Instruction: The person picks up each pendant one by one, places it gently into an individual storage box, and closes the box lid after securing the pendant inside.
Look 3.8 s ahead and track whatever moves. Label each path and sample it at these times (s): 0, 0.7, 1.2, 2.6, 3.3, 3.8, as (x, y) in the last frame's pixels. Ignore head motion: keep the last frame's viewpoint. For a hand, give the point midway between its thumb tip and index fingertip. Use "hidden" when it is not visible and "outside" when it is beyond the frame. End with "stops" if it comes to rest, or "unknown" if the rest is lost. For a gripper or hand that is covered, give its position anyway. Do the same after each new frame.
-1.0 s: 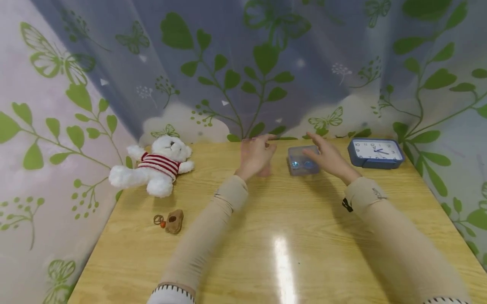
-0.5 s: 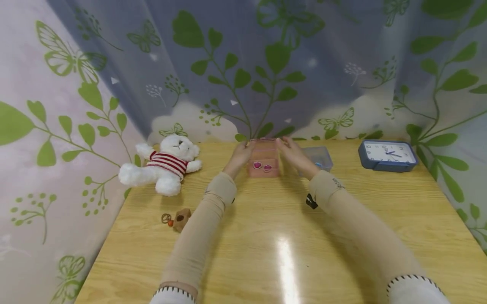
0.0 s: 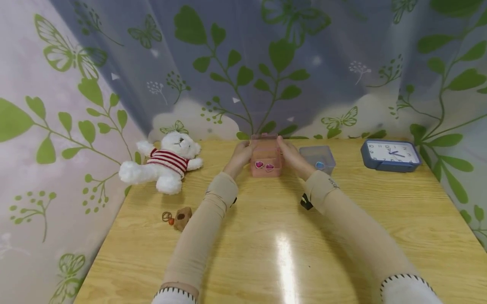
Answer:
left hand: (252, 142) (254, 138) (253, 142) (255, 157) (255, 161) (255, 162)
right hand: (278, 140) (276, 136) (277, 141) (273, 157) (274, 160) (274, 161)

